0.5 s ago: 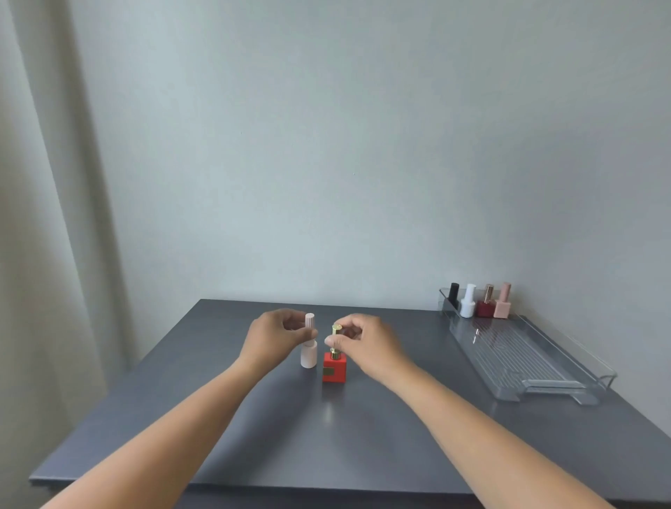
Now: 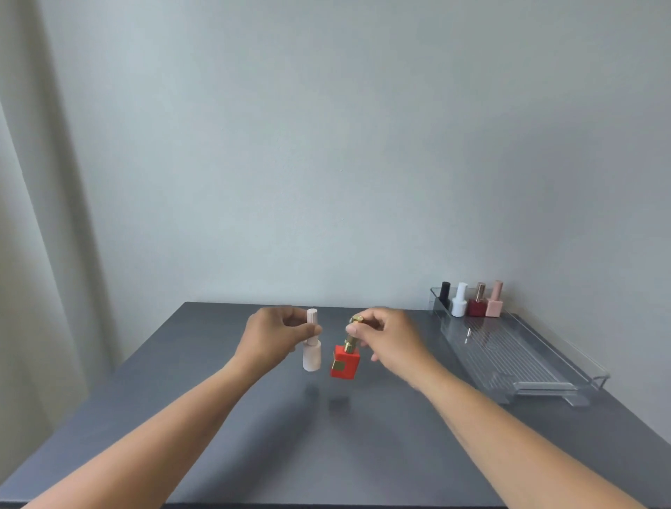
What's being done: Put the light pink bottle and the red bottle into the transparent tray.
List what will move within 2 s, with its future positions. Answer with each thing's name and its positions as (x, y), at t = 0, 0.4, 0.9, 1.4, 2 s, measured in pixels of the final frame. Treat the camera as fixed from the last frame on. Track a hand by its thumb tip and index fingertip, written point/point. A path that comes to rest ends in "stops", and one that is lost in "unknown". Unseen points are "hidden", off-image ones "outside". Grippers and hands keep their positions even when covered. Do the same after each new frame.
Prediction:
light pink nail polish bottle: (311, 349) (431, 311) (486, 297) (484, 307) (485, 308)
red square bottle with gold cap: (346, 359) (483, 308) (521, 300) (504, 311) (502, 311)
left hand: (317, 327)/(314, 325) (433, 287)/(431, 281) (489, 286)/(487, 281) (488, 296)/(483, 291) (495, 290)/(489, 284)
right hand: (349, 327)/(350, 329) (494, 275)/(493, 276) (526, 274)/(526, 273) (504, 289)/(502, 289) (505, 288)/(502, 282)

